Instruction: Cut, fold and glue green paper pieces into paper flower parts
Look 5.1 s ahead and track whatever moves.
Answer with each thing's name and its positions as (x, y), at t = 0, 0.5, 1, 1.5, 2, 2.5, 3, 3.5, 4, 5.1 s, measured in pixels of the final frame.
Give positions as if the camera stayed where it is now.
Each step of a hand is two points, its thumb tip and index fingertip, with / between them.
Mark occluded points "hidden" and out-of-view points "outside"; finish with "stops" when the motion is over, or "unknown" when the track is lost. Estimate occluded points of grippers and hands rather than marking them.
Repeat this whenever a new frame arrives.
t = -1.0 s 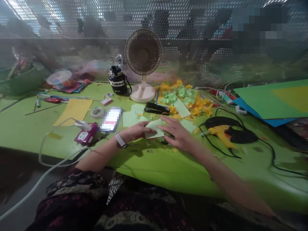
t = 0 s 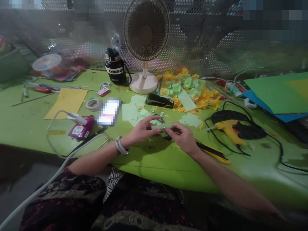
left hand: (162, 131)/(162, 119) (162, 131)/(163, 120) (162, 130)/(164, 121) (161, 130)/(163, 120) (161, 131)/(162, 119) (161, 130)/(161, 119) (162, 133)/(162, 122) (161, 137)/(162, 124) (160, 136)/(163, 123) (158, 122)/(154, 125)
right hand: (164, 130)/(165, 131) (164, 129)/(167, 133) (164, 128)/(168, 132) (166, 127)/(170, 127) (166, 128)/(169, 131) (166, 129)/(168, 130) (164, 130)/(166, 129) (163, 131)/(164, 127) (163, 135)/(163, 119) (166, 133)/(164, 117)

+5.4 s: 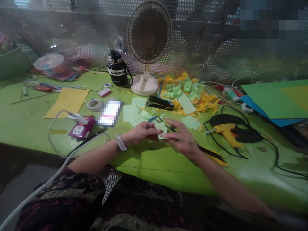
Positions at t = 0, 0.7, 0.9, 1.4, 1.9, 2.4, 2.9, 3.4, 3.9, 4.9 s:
light green paper piece: (162, 130) (163, 131) (163, 131) (163, 131) (164, 131) (166, 133) (164, 133) (164, 133) (163, 130) (157, 121)
left hand: (163, 132)/(156, 134) (165, 139)/(167, 139) (165, 138)/(166, 139) (165, 137)/(166, 139) (166, 136)/(164, 141) (166, 136)/(164, 140) (166, 141)/(165, 144) (165, 138)/(162, 142) (164, 133)/(159, 136) (160, 124)/(157, 124)
right hand: (165, 138)/(161, 138) (163, 133)/(166, 135) (164, 133)/(167, 135) (163, 132)/(167, 135) (164, 132)/(167, 135) (169, 128)/(171, 133) (164, 134)/(170, 141) (163, 135)/(163, 142) (163, 132)/(165, 138) (173, 133)/(175, 132)

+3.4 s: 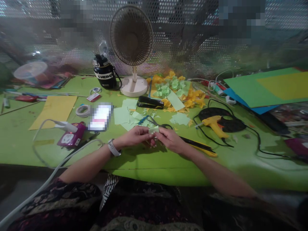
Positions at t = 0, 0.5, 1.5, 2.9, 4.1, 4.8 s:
light green paper piece: (154, 132) (154, 129) (147, 121) (146, 120) (147, 123) (148, 125)
left hand: (156, 136)/(154, 140) (154, 132)/(151, 135) (150, 124)/(148, 123) (146, 118)/(141, 121) (146, 118)/(141, 122) (147, 120)/(142, 124)
right hand: (154, 133)/(155, 140) (153, 131)/(156, 136) (165, 130)/(167, 129) (170, 135)/(156, 125) (153, 137)/(157, 133) (151, 137)/(157, 134)

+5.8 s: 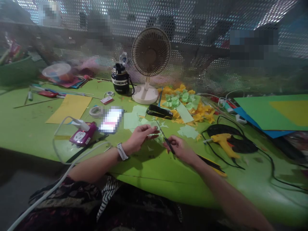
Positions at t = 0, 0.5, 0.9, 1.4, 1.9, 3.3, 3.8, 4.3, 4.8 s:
black-handled scissors: (167, 139) (167, 139) (167, 140) (166, 140) (167, 140) (166, 140) (171, 136) (171, 132) (170, 131)
light green paper piece: (157, 133) (157, 134) (156, 133) (155, 133) (156, 132) (156, 130) (155, 129) (155, 127) (153, 131)
left hand: (157, 127)/(153, 131) (158, 129)/(154, 132) (156, 127)/(154, 130) (157, 127)/(154, 130) (157, 128)/(154, 131) (155, 125)/(153, 129) (155, 125)/(153, 128) (153, 123)/(153, 125) (153, 132)/(157, 127)
right hand: (160, 144)/(166, 146) (161, 144)/(167, 145) (161, 144)/(167, 146) (160, 143)/(167, 146) (160, 143)/(167, 146) (161, 143)/(167, 147) (165, 139)/(169, 143) (169, 136)/(174, 138) (170, 137)/(173, 136)

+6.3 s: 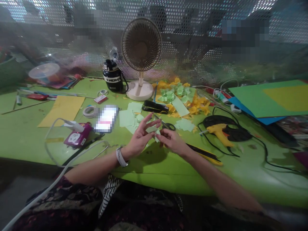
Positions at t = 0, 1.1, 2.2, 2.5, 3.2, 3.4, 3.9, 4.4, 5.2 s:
light green paper piece: (157, 135) (157, 140) (152, 140) stops
light green paper piece: (185, 125) (185, 125) (185, 125) (185, 125) (184, 124) (181, 123) (158, 136) (157, 131) (157, 133)
small folded green paper template: hidden hidden (143, 128) (141, 125) (138, 122) (140, 125) (146, 131) (152, 138) hidden
left hand: (156, 133)/(152, 113) (156, 138)/(155, 133) (150, 130)/(149, 129) (148, 125)/(149, 124) (145, 121)/(147, 119) (149, 121)/(149, 120) (158, 134)/(155, 133) (157, 133)/(156, 130) (159, 136)/(159, 134)
right hand: (156, 134)/(157, 139) (185, 123)/(186, 122) (185, 124)/(186, 119) (185, 124)/(187, 118) (188, 121)/(188, 121) (182, 118)/(182, 118) (169, 133)/(163, 127) (162, 136)/(161, 135) (162, 133)/(164, 134)

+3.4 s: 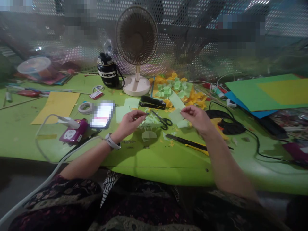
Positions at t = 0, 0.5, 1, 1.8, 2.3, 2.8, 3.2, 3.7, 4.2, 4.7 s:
light green paper piece: (177, 116) (155, 130) (155, 125) (155, 126) (155, 127) (156, 127) (156, 127) (153, 130) (155, 128) (154, 129)
small folded green paper template: (137, 120) (143, 126) (150, 133) hidden hidden hidden hidden hidden hidden hidden
left hand: (146, 116)/(146, 115) (155, 129)/(152, 128) (154, 127)/(153, 125) (156, 130)/(156, 128) (156, 129)/(155, 129) (156, 129)/(156, 129) (157, 130)/(155, 130) (158, 135)/(156, 136) (155, 131)/(150, 134) (154, 132)/(151, 135)
right hand: (179, 113)/(179, 113) (166, 127)/(160, 122) (159, 130)/(158, 130) (159, 127)/(161, 129) (159, 128)/(161, 129) (158, 127)/(163, 126) (157, 129)/(162, 134) (156, 131)/(161, 137) (158, 128)/(162, 134) (159, 134)/(162, 136)

